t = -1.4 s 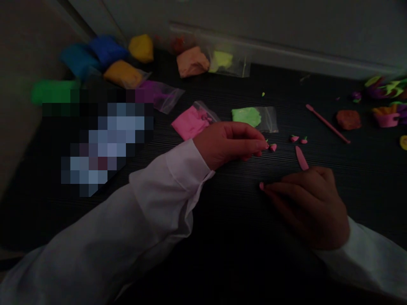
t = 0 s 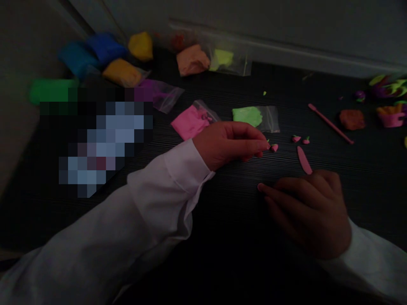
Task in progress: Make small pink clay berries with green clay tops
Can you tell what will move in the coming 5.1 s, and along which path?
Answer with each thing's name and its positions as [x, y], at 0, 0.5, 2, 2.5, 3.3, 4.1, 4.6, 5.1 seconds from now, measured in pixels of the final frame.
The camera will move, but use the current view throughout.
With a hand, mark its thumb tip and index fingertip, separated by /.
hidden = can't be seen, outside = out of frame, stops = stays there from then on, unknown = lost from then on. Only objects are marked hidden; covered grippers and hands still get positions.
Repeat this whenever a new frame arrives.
flat pink clay disc: [260, 186] [260, 186] [262, 190] [262, 189] [262, 189] [248, 187] [245, 183] [245, 183]
right hand: [271, 202]/[263, 189] [274, 205]/[264, 191] [270, 189]/[265, 181] [270, 189]/[266, 184] [273, 189]/[269, 181] [254, 187]/[249, 184] [296, 193]/[299, 193] [277, 197]/[281, 187]

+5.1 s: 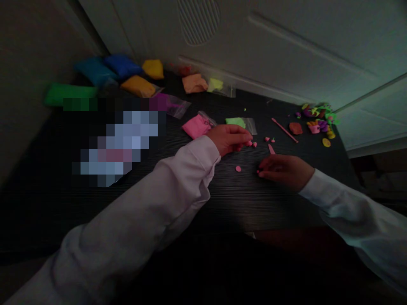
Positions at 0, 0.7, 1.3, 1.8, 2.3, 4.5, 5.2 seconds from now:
tiny pink clay bit: [258, 172] [256, 170] [257, 169] [256, 170] [250, 169] hidden [249, 171]
right hand: [259, 175]/[260, 170] [258, 169]/[255, 162] [258, 172]/[255, 167] [257, 174]/[253, 168] [255, 175]/[252, 164] unknown

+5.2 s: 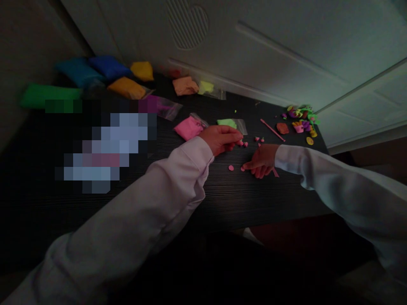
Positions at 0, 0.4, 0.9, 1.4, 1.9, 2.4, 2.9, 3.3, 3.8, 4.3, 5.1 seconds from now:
tiny pink clay bit: [242, 169] [244, 167] [244, 168] [243, 168] [252, 156] [255, 157] [255, 157] [250, 157] [258, 147] [261, 143] [264, 141]

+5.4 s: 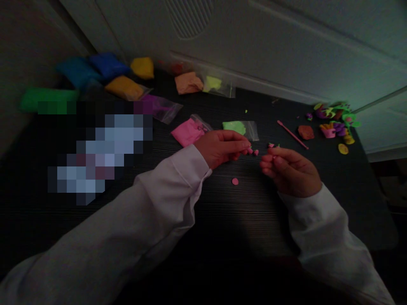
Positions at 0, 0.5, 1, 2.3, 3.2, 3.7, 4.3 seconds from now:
tiny pink clay bit: [275, 158] hidden hidden [276, 162] [285, 165] [285, 164] hidden
right hand: [276, 161]/[274, 151] [282, 166]/[281, 165] [287, 163]/[283, 168] [278, 165]/[277, 159] [289, 162]/[281, 171] [289, 160]/[280, 171] [290, 160]/[284, 173]

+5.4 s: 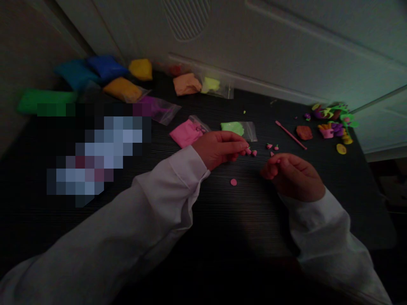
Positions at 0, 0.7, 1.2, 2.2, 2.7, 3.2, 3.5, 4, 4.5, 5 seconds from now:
right hand: [282, 163]/[272, 161] [282, 170]/[281, 168] [279, 165]/[272, 161] [287, 165]/[280, 167] [288, 165]/[284, 171] [282, 166]/[277, 167] [282, 168]/[277, 165] [279, 168]/[274, 159] [277, 174]/[278, 167] [288, 167]/[284, 168]

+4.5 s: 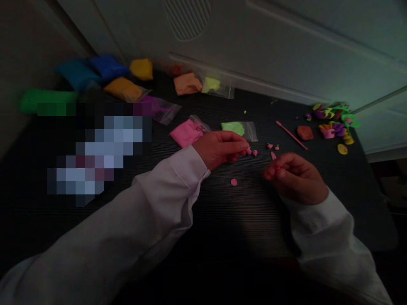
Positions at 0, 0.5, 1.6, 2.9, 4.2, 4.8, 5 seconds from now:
tiny pink clay bit: [277, 169] hidden hidden hidden hidden [283, 157] [284, 158]
right hand: [278, 174]/[279, 167] [289, 167]/[285, 168] [291, 162]/[284, 169] [284, 164]/[282, 166] [290, 159]/[286, 168] [283, 159]/[277, 156] [286, 156]/[276, 164]

